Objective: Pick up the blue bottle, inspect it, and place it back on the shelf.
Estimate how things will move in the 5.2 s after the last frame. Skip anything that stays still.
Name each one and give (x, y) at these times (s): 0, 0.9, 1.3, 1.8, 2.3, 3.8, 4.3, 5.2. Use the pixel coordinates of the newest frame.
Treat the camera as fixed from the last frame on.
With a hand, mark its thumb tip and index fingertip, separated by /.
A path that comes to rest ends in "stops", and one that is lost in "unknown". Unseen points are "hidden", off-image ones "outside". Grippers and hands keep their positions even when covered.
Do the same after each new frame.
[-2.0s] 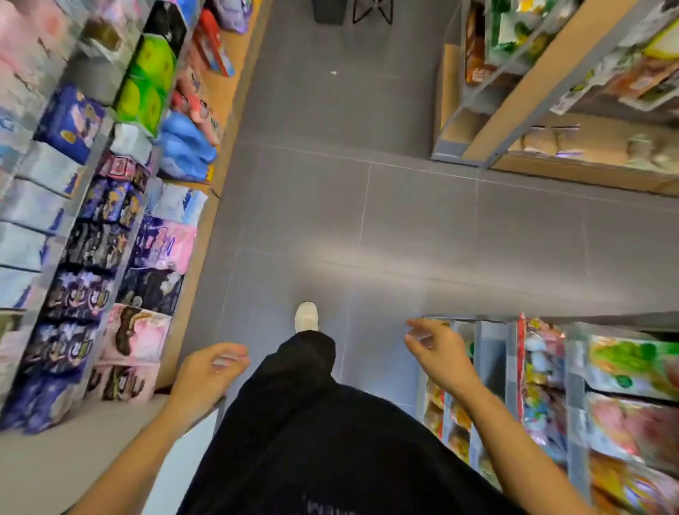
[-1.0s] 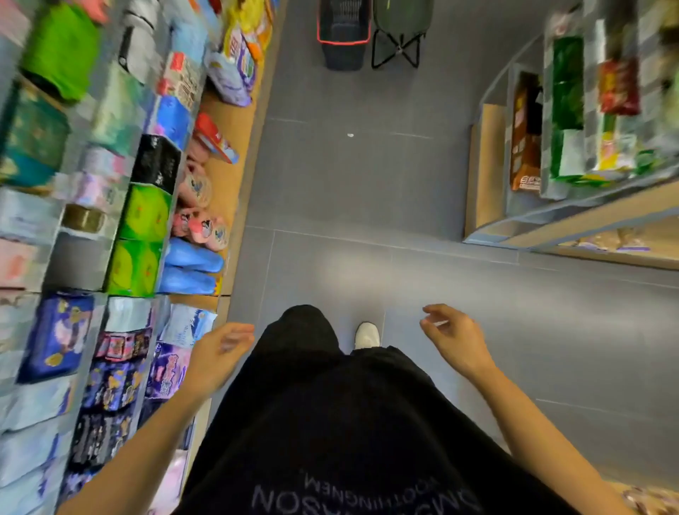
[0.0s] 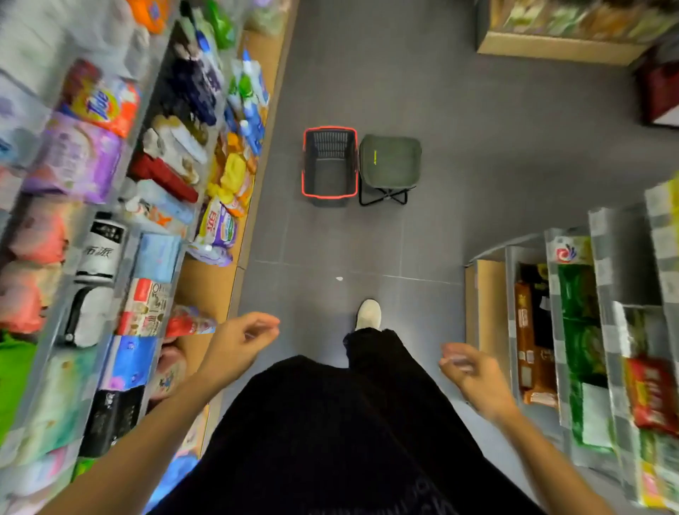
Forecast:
small blue detergent bottle with white cap: (251, 139) (251, 139) (251, 139) (251, 139) (250, 141) (267, 105) (272, 120) (289, 125)
left hand: (274, 333)/(279, 325) (292, 72)/(292, 65) (289, 34)/(289, 33) (306, 42)/(304, 45) (285, 133)/(282, 133) (287, 93)/(280, 96) (274, 109)/(273, 110) (296, 126)/(286, 128)
right hand: (438, 361)/(438, 351) (402, 48)/(397, 45) outside outside (259, 128)/(239, 129) (298, 105)/(286, 96) (299, 112)/(287, 102) (307, 119)/(295, 106)

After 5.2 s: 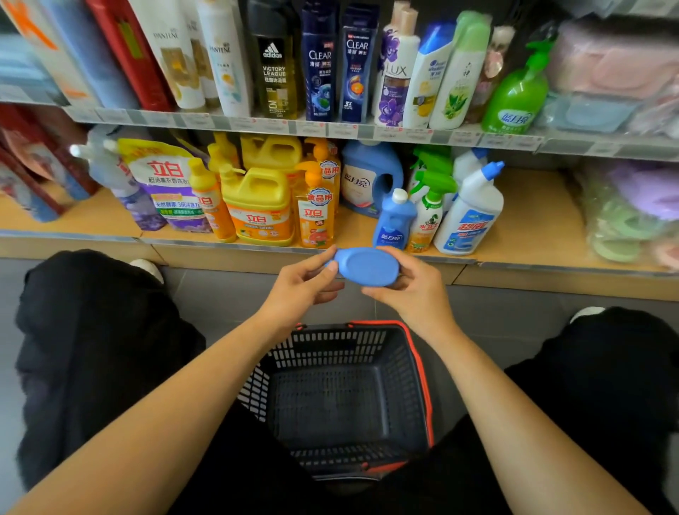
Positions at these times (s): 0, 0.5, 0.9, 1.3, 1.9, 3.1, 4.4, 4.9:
small blue detergent bottle with white cap: (367, 267) (370, 255) (384, 237) (375, 238) (371, 235) (376, 236) (376, 240) (372, 235)
left hand: (334, 265)/(334, 249) (329, 231)/(341, 209) (354, 223)/(378, 196) (352, 238)/(379, 221) (354, 244)/(348, 225) (369, 235)/(365, 211) (359, 205)/(370, 190) (355, 205)/(353, 187)
right hand: (360, 290)/(374, 248) (368, 250)/(378, 211) (380, 234)/(386, 190) (375, 242)/(370, 212) (381, 226)/(380, 209) (367, 261)/(372, 230) (373, 253)/(369, 226) (358, 249)/(363, 215)

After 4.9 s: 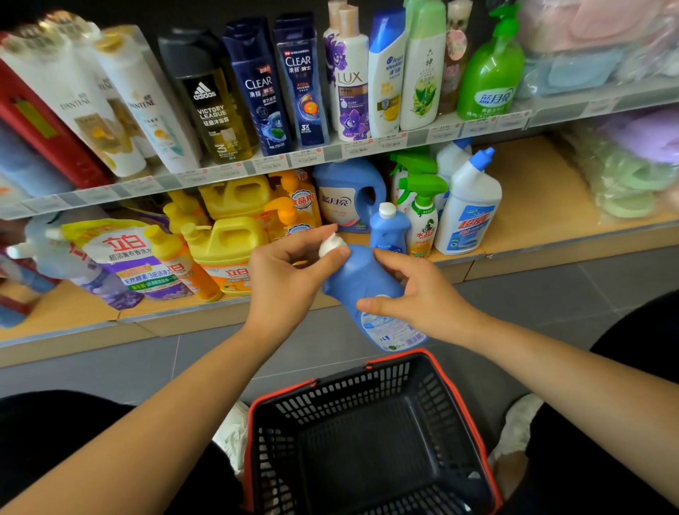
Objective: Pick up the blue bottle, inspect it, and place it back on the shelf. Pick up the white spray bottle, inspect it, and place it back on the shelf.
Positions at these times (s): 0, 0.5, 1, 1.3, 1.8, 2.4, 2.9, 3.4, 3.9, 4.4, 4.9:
small blue detergent bottle with white cap: (371, 295) (369, 275) (379, 275) (385, 283) (358, 298) (349, 309) (351, 327) stops
small blue detergent bottle with white cap: (388, 227) (388, 227) (388, 227) (388, 227) (388, 227) (380, 231) (391, 238) (397, 258) (377, 258) (377, 263) (372, 269)
left hand: (341, 250)/(333, 228) (319, 244)/(335, 244) (322, 245)/(336, 243) (327, 247)/(342, 242) (361, 292)/(354, 268) (355, 328)/(346, 308) (358, 315)/(346, 282) (383, 290)/(376, 273) (365, 295)/(346, 258) (370, 299)/(352, 264) (369, 302)/(357, 273)
right hand: (357, 300)/(353, 256) (362, 297)/(368, 249) (367, 300)/(372, 249) (368, 300)/(368, 258) (372, 298)/(365, 266) (384, 236)/(381, 209) (393, 239)/(394, 215) (413, 206)/(409, 194) (409, 213)/(420, 228) (415, 219)/(431, 235) (405, 221)/(404, 229)

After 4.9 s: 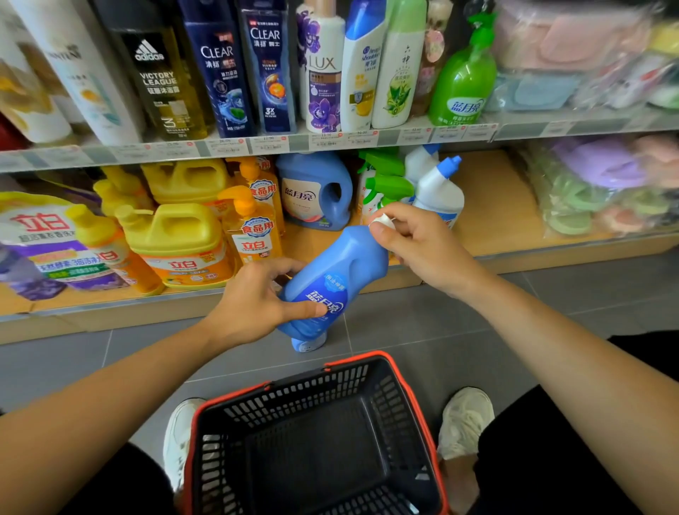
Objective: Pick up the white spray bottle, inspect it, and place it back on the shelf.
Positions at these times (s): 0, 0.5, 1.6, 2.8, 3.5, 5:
small blue detergent bottle with white cap: (334, 280) (333, 266) (337, 301) (320, 259) (315, 282) (318, 270)
left hand: (328, 308)/(318, 276) (324, 295)/(322, 277) (289, 224)/(307, 210) (312, 267)/(300, 231) (313, 257)/(326, 239) (298, 278)/(287, 252)
right hand: (371, 225)/(370, 233) (350, 261)/(349, 239) (345, 268)/(330, 260) (342, 284)/(348, 230) (327, 307)/(326, 266) (356, 281)/(357, 263)

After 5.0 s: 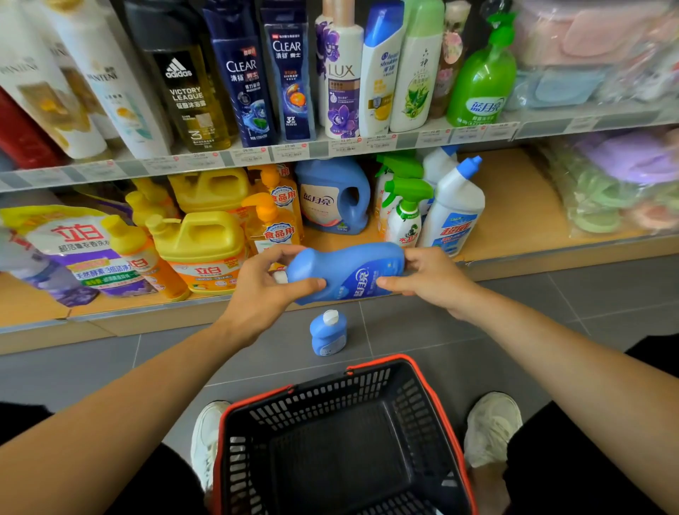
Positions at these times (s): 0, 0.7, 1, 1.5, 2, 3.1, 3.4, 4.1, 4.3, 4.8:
small blue detergent bottle with white cap: (345, 273) (292, 317) (299, 331) (303, 340) stops
white and orange spray bottle with green trigger: (404, 216) (395, 229) (391, 233) (378, 257) (434, 272) (414, 277) (401, 266) (385, 272) (369, 277) (370, 275)
left hand: (321, 281)/(310, 256) (295, 322)/(286, 295) (299, 339)/(292, 315) (360, 298)/(343, 258) (374, 307)/(368, 280) (385, 316)/(383, 289) (383, 309)/(376, 280) (322, 222)/(320, 198) (320, 228)/(316, 198) (311, 216)/(310, 206)
right hand: (378, 284)/(378, 266) (395, 220)/(393, 194) (394, 227)/(389, 204) (379, 210)/(382, 185) (385, 213)/(368, 212) (381, 208)/(358, 213) (376, 211)/(362, 222) (358, 256)/(353, 240) (350, 259)/(344, 240) (349, 260)/(343, 246)

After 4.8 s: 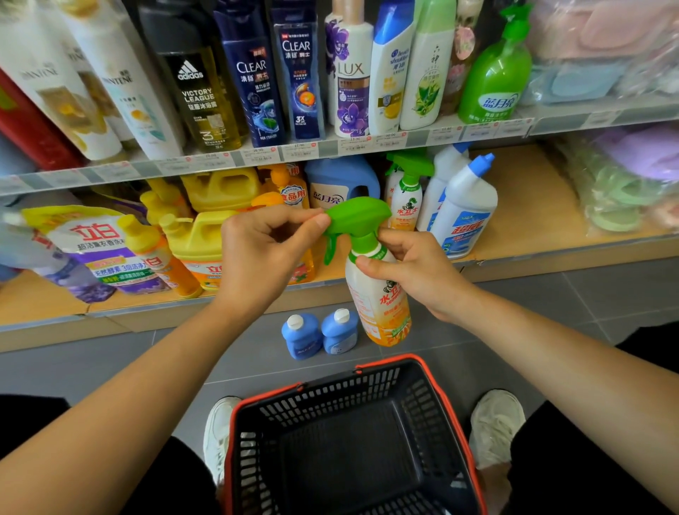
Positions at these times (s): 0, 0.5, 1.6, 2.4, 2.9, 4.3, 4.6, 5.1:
white and orange spray bottle with green trigger: (375, 278) (372, 287) (377, 256) (361, 262) (365, 259) (377, 249) (390, 238) (387, 275)
left hand: (319, 216)/(318, 206) (308, 226)/(315, 193) (387, 334)/(364, 288) (371, 273)/(354, 227) (348, 252)/(352, 217) (353, 307)/(345, 275) (365, 325)/(360, 311) (369, 283)/(366, 267)
right hand: (358, 259)/(352, 245) (360, 255)/(350, 243) (385, 218)/(376, 218) (362, 305)/(354, 238) (365, 293)/(360, 232) (372, 250)/(376, 222) (392, 232)/(424, 179) (421, 262)/(425, 255)

